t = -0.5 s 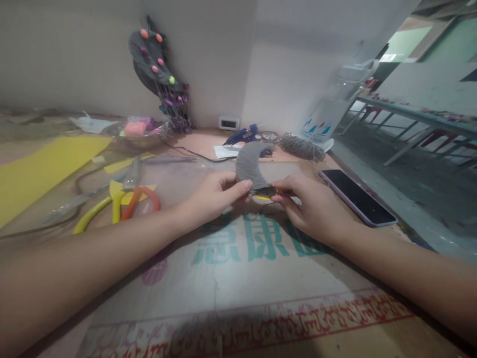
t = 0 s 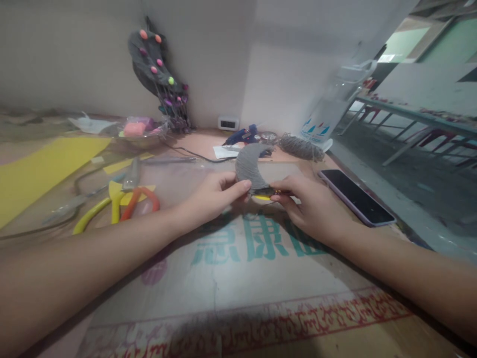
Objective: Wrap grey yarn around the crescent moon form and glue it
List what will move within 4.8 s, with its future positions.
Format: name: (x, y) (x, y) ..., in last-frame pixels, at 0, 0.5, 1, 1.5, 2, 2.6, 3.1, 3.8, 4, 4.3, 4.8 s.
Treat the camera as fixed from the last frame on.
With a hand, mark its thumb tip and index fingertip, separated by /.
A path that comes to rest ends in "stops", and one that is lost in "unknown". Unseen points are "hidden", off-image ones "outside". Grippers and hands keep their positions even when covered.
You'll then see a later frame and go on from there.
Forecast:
small dark thread snips: (274, 191) (291, 196) (289, 199) (288, 198) (276, 191) stops
left hand: (252, 183)/(243, 200) (255, 185)/(250, 196) (256, 196)/(251, 202) (253, 198)/(252, 201) (251, 185)/(246, 199) (250, 183)/(246, 193) (250, 183)/(245, 192) (251, 184)/(250, 193) stops
right hand: (276, 194)/(271, 190) (271, 193)/(274, 203) (268, 198)/(271, 205) (268, 198)/(270, 205) (278, 198)/(273, 185) (278, 194)/(273, 191) stops

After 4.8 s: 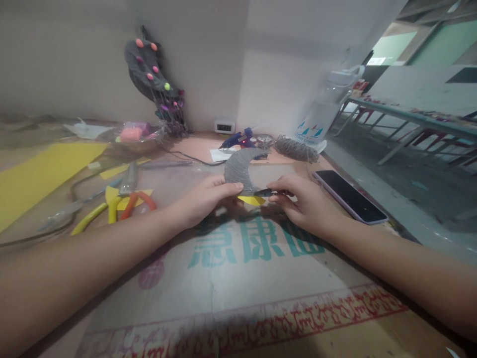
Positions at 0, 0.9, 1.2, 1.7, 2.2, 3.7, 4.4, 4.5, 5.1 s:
crescent moon form wrapped in grey yarn: (237, 171) (237, 169) (238, 172) (239, 171) (239, 173) (253, 185) (251, 178) (249, 179) (248, 182)
small dark thread snips: (270, 192) (269, 192) (269, 195) (270, 190) (269, 190) (276, 217) (281, 204) (280, 203) (284, 205)
left hand: (245, 187)/(246, 195) (246, 186)/(244, 196) (248, 188)/(246, 202) (248, 188)/(245, 200) (249, 189)/(246, 197) (257, 206)/(253, 214) unknown
right hand: (272, 195)/(268, 192) (272, 197)/(269, 192) (272, 198)/(268, 195) (274, 195)/(269, 190) (273, 196)/(268, 190) (257, 208)/(267, 214) (259, 203)/(262, 208) stops

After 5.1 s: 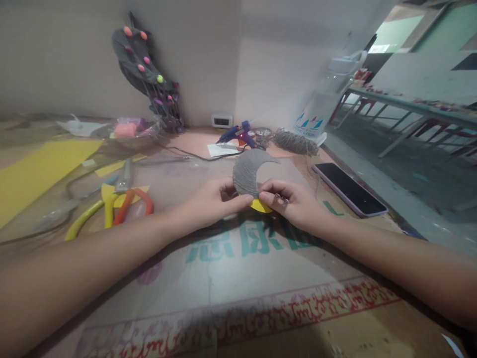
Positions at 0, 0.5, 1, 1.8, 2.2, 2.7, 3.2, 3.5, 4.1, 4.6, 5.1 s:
crescent moon form wrapped in grey yarn: (245, 176) (244, 174) (239, 166) stops
small dark thread snips: (282, 199) (282, 198) (278, 187) (268, 186) stops
left hand: (253, 198)/(252, 200) (251, 202)/(253, 201) (247, 187)/(244, 197) (244, 183)/(243, 189) (245, 185)/(244, 189) (245, 184)/(242, 191) (246, 185)/(243, 193) (245, 184)/(243, 192) (245, 184)/(242, 194) stops
right hand: (259, 197)/(261, 203) (259, 195)/(260, 202) (265, 189)/(265, 185) stops

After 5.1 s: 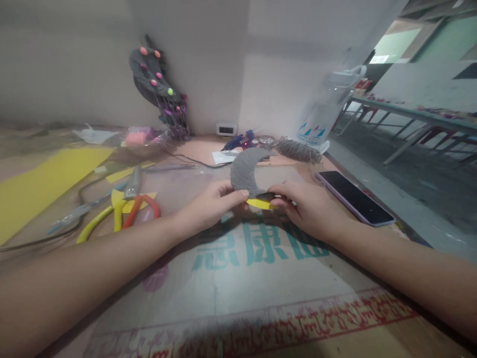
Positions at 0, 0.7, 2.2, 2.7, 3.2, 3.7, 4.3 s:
crescent moon form wrapped in grey yarn: (243, 172) (243, 174) (242, 202) (242, 202) (242, 202) (245, 204) (248, 181)
small dark thread snips: (271, 196) (271, 198) (262, 199) (260, 199) (260, 199) (265, 197) (291, 200)
right hand: (272, 199)/(268, 194) (270, 201)/(266, 197) (263, 203)/(261, 198) (263, 204)/(260, 199) (262, 204)/(260, 199) (264, 203)/(262, 190) (264, 203)/(268, 214)

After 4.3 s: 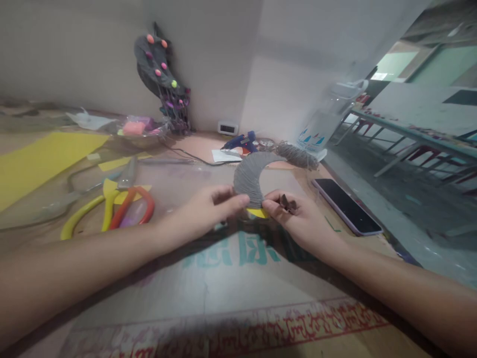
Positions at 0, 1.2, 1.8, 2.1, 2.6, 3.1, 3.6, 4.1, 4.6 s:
crescent moon form wrapped in grey yarn: (247, 181) (243, 187) (244, 185) (238, 174) stops
small dark thread snips: (288, 204) (285, 210) (284, 208) (278, 198) (265, 201) stops
left hand: (248, 196)/(242, 209) (252, 212)/(249, 217) (247, 203)/(244, 216) (244, 195)/(242, 209) (246, 196)/(245, 209) stops
right hand: (261, 204)/(264, 215) (257, 209)/(257, 213) (257, 207)/(257, 210) (272, 205)/(262, 192) (272, 204)/(259, 199) stops

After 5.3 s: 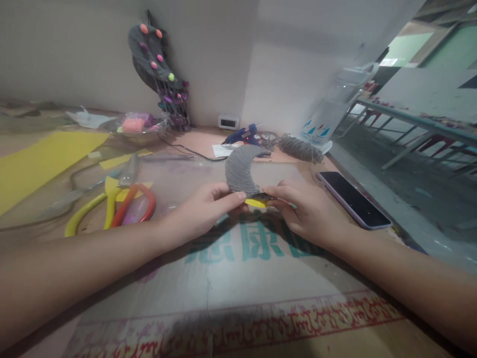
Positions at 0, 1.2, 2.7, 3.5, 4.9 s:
crescent moon form wrapped in grey yarn: (238, 172) (241, 170) (247, 183) (244, 181) (238, 177)
small dark thread snips: (267, 197) (277, 187) (284, 209) (286, 208) (265, 199)
left hand: (249, 194)/(246, 210) (251, 194)/(249, 208) (255, 207)/(252, 216) (256, 203)/(246, 214) (251, 199)/(250, 204)
right hand: (275, 200)/(262, 196) (274, 197)/(270, 184) (256, 208)/(258, 213) (259, 206)/(257, 211) (269, 202)/(262, 195)

